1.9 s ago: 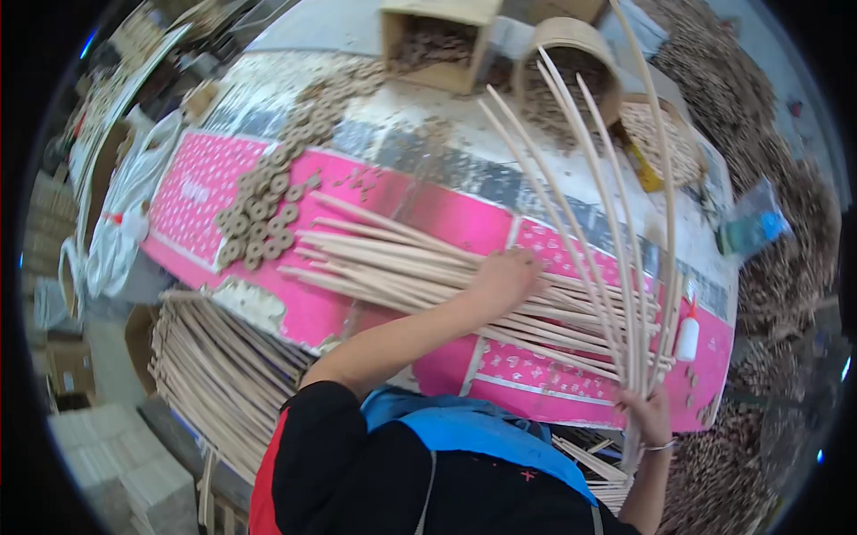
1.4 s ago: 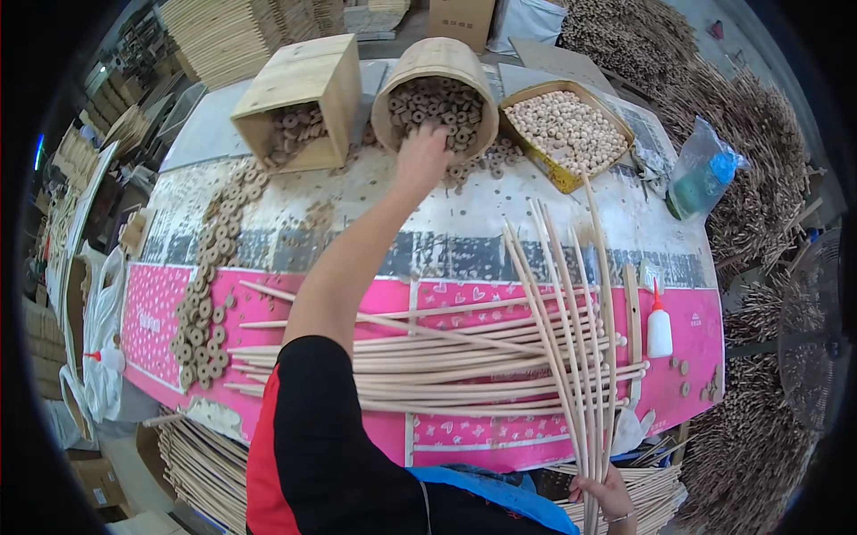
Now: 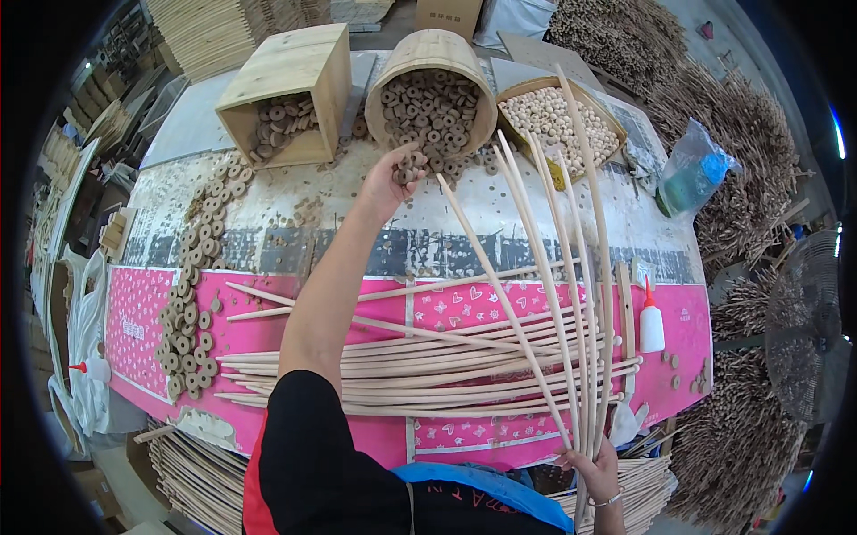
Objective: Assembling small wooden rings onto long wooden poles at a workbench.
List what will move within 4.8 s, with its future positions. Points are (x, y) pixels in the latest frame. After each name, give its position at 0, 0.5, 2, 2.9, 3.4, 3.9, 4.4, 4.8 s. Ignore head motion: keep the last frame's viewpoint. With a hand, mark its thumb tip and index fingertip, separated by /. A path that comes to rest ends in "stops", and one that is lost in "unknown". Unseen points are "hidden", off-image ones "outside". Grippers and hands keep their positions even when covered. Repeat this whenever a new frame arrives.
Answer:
bundle of long wooden poles: (565, 294) (540, 294) (447, 206) (488, 201) (489, 259) (486, 257) (420, 149) (509, 188)
handful of small wooden rings: (410, 167) (396, 203) (319, 243) (296, 236) (282, 222) (295, 225) (303, 211) (287, 245)
left hand: (399, 151)/(415, 147) (394, 184)/(405, 173) (320, 203)/(341, 203) (292, 214)/(295, 197) (302, 220)/(298, 200) (308, 227)/(304, 196) (322, 206)/(305, 182) (266, 218)/(293, 220)
right hand: (570, 454)/(572, 441) (555, 441)/(560, 426) (553, 340)/(556, 321) (588, 357)/(588, 336) (591, 402)/(592, 386) (587, 396)/(588, 381) (548, 240)/(550, 216) (572, 328)/(568, 313)

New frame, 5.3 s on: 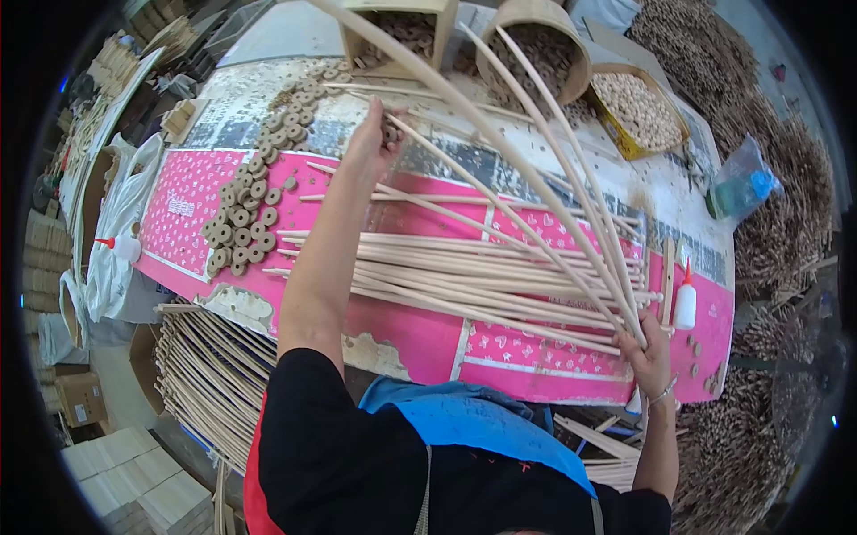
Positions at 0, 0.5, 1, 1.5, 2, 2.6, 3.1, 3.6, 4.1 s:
bundle of long wooden poles: (562, 201) (588, 137) (613, 153) (617, 186) (575, 204) (545, 171) (553, 146) (543, 202) (538, 210)
handful of small wooden rings: (388, 134) (489, 141) (424, 132) (432, 133) (419, 118) (452, 157) (377, 146) (364, 130) (368, 123)
left hand: (372, 98)/(405, 111) (495, 99)/(507, 118) (442, 130)/(437, 126) (449, 133)/(442, 130) (427, 90)/(434, 99) (478, 138)/(479, 140) (379, 127)/(386, 120) (358, 114)/(372, 109) (358, 117)/(367, 112)
right hand: (623, 334)/(624, 317) (607, 217)/(609, 205) (644, 261)/(641, 248) (643, 340)/(640, 333) (626, 360)/(627, 350) (611, 288)/(614, 277) (625, 274)/(622, 263) (624, 342)/(623, 334) (620, 347)/(619, 337)

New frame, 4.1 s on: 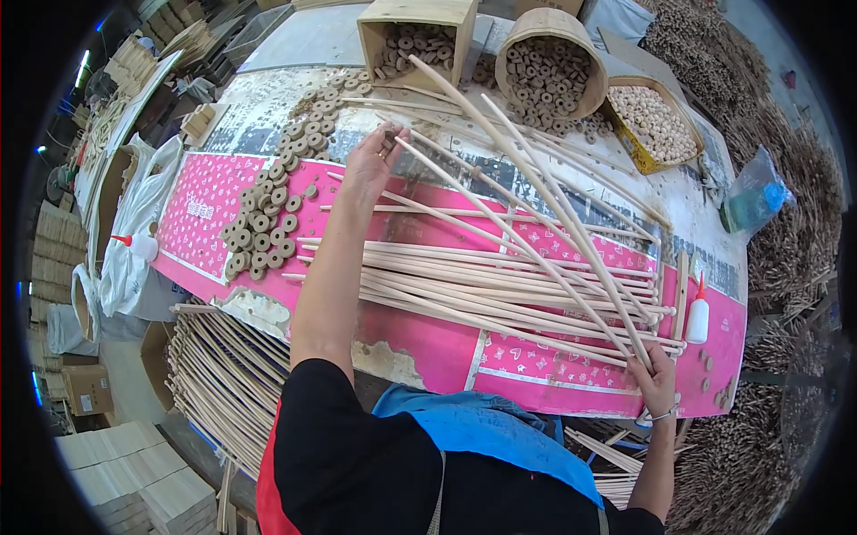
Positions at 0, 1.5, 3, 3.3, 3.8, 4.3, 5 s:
bundle of long wooden poles: (556, 225) (516, 218) (525, 207) (542, 165) stops
bundle of long wooden poles: hidden hidden (487, 235) (496, 233) (513, 202) (546, 137) (505, 226)
left hand: (380, 129)/(389, 124) (362, 125)/(370, 126) (440, 221)/(460, 204) (441, 213)/(458, 207) (452, 181)/(469, 173) (482, 261)/(506, 236) (486, 307)/(501, 283)
right hand: (632, 361)/(631, 352) (623, 338)/(619, 334) (562, 244)/(571, 234) (597, 196)/(603, 186) (561, 228)/(566, 207) (575, 188)/(578, 180) (560, 261)/(561, 247)

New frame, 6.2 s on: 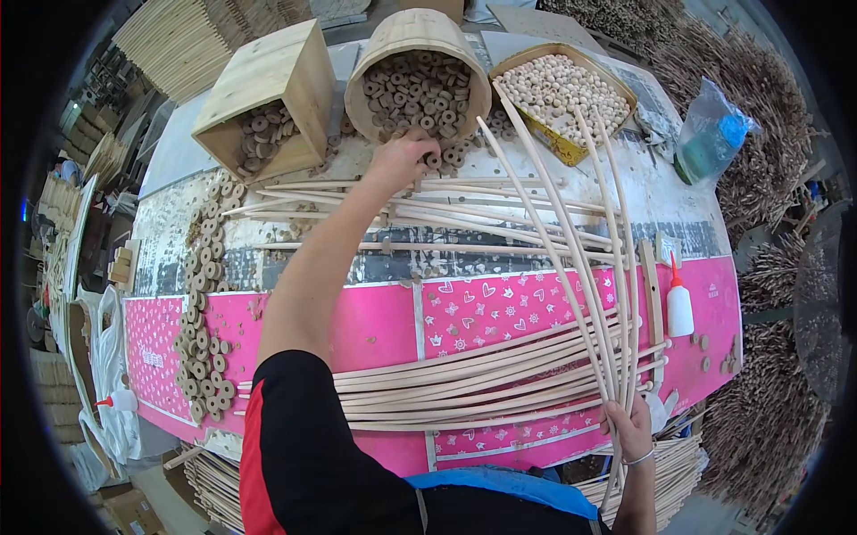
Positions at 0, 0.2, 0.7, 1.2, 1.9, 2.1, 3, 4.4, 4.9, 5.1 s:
bundle of long wooden poles: (589, 267) (589, 270) (586, 274) (590, 273) (579, 275) (552, 277) (427, 148) (473, 252) (462, 280) (464, 280)
handful of small wooden rings: (431, 158) (427, 159) (437, 154) (442, 165) (388, 144) (379, 169) (278, 273) (251, 306) (265, 303) (269, 310)
left hand: (424, 170)/(434, 154) (421, 166)/(431, 154) (436, 162)/(441, 152) (449, 174)/(460, 153) (383, 131)/(391, 119) (375, 148)/(383, 141) (264, 248)/(280, 225) (233, 290)/(238, 279) (242, 284)/(253, 257) (249, 285)/(261, 256)
right hand: (610, 404)/(608, 399) (606, 405)/(603, 401) (603, 405)/(600, 398) (607, 404)/(604, 399) (602, 408)/(600, 400) (591, 407)/(589, 397) (543, 262)/(551, 249) (581, 393)/(581, 383) (576, 403)/(581, 398) (573, 401)/(577, 397)

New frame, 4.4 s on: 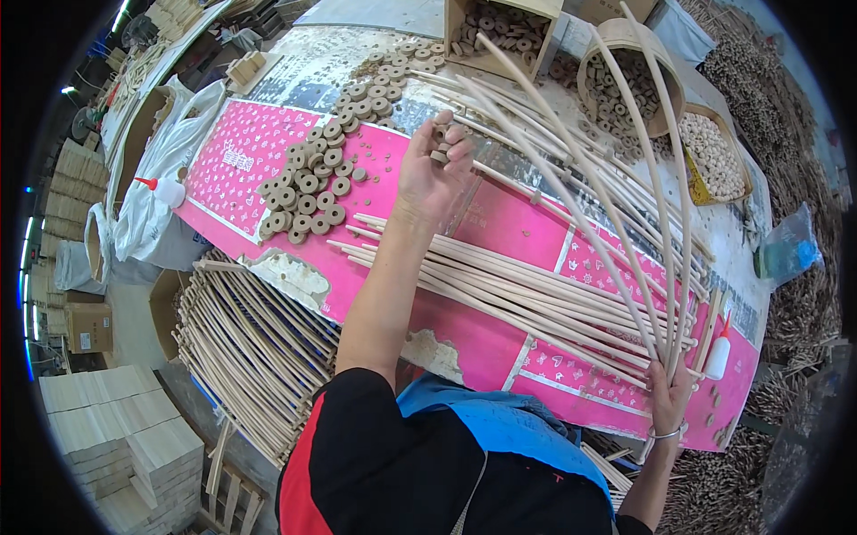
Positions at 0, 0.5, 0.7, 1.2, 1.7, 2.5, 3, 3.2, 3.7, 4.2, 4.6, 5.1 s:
bundle of long wooden poles: (629, 214) (605, 233) (607, 234) (628, 158) (621, 225) (615, 236) (610, 199) (632, 141) (615, 196) (589, 232) (583, 231) (577, 220)
handful of small wooden rings: (441, 144) (445, 153) (448, 160) (506, 173) (429, 149) (433, 152) (476, 150) (465, 147) (441, 142) (420, 138) (409, 140) (433, 139)
left hand: (431, 122)/(448, 115) (442, 123)/(456, 111) (452, 127)/(466, 115) (521, 143)/(518, 147) (426, 136)/(427, 116) (422, 123)/(403, 100) (492, 119)/(491, 107) (514, 147)/(504, 129) (423, 137)/(431, 134) (410, 124)/(427, 127) (424, 139)/(422, 122) (444, 142)/(447, 120)
right hand: (657, 362)/(656, 356) (643, 373)/(644, 374) (642, 371)/(642, 371) (662, 265)/(668, 255) (655, 340)/(651, 332) (644, 358)/(642, 349) (636, 311)/(633, 299) (656, 239)/(654, 225) (646, 305)/(644, 295) (630, 333)/(629, 326) (627, 331)/(625, 323) (620, 321)/(620, 312)

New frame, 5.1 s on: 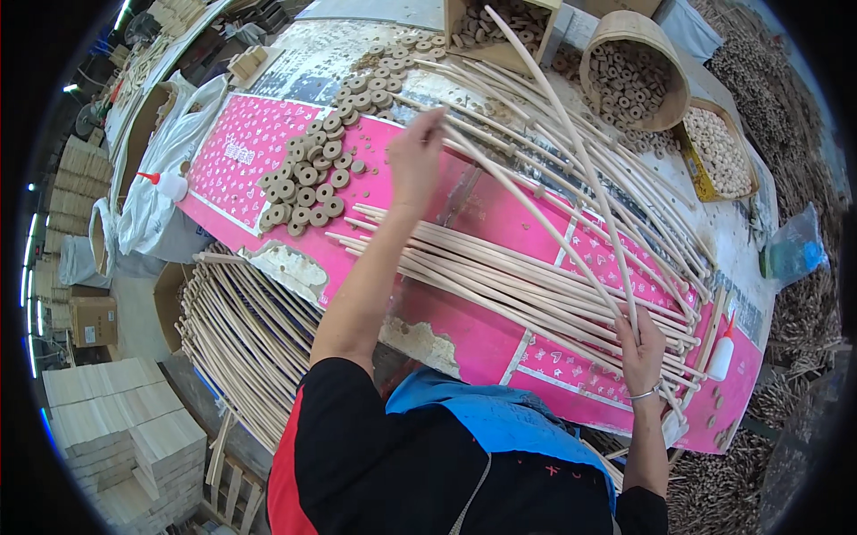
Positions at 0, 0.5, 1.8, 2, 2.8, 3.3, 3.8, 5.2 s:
bundle of long wooden poles: (578, 214) (587, 120) (570, 135) (588, 171) stops
bundle of long wooden poles: hidden hidden hidden (518, 265) (543, 280) (528, 268) (527, 256) (682, 310)
left hand: (444, 134)/(447, 112) (377, 163)/(371, 138) (542, 151)/(534, 129) (473, 176)/(471, 156) (384, 213)/(388, 195) (401, 238)/(410, 221) (453, 292)/(469, 276) (616, 128)/(616, 125)
right hand: (622, 319)/(621, 309) (639, 225)/(637, 211) (626, 219)/(625, 200) (608, 238)/(619, 194) (583, 308)/(588, 277) (582, 300)/(587, 283) (583, 294)/(585, 278) (635, 419)/(635, 407)

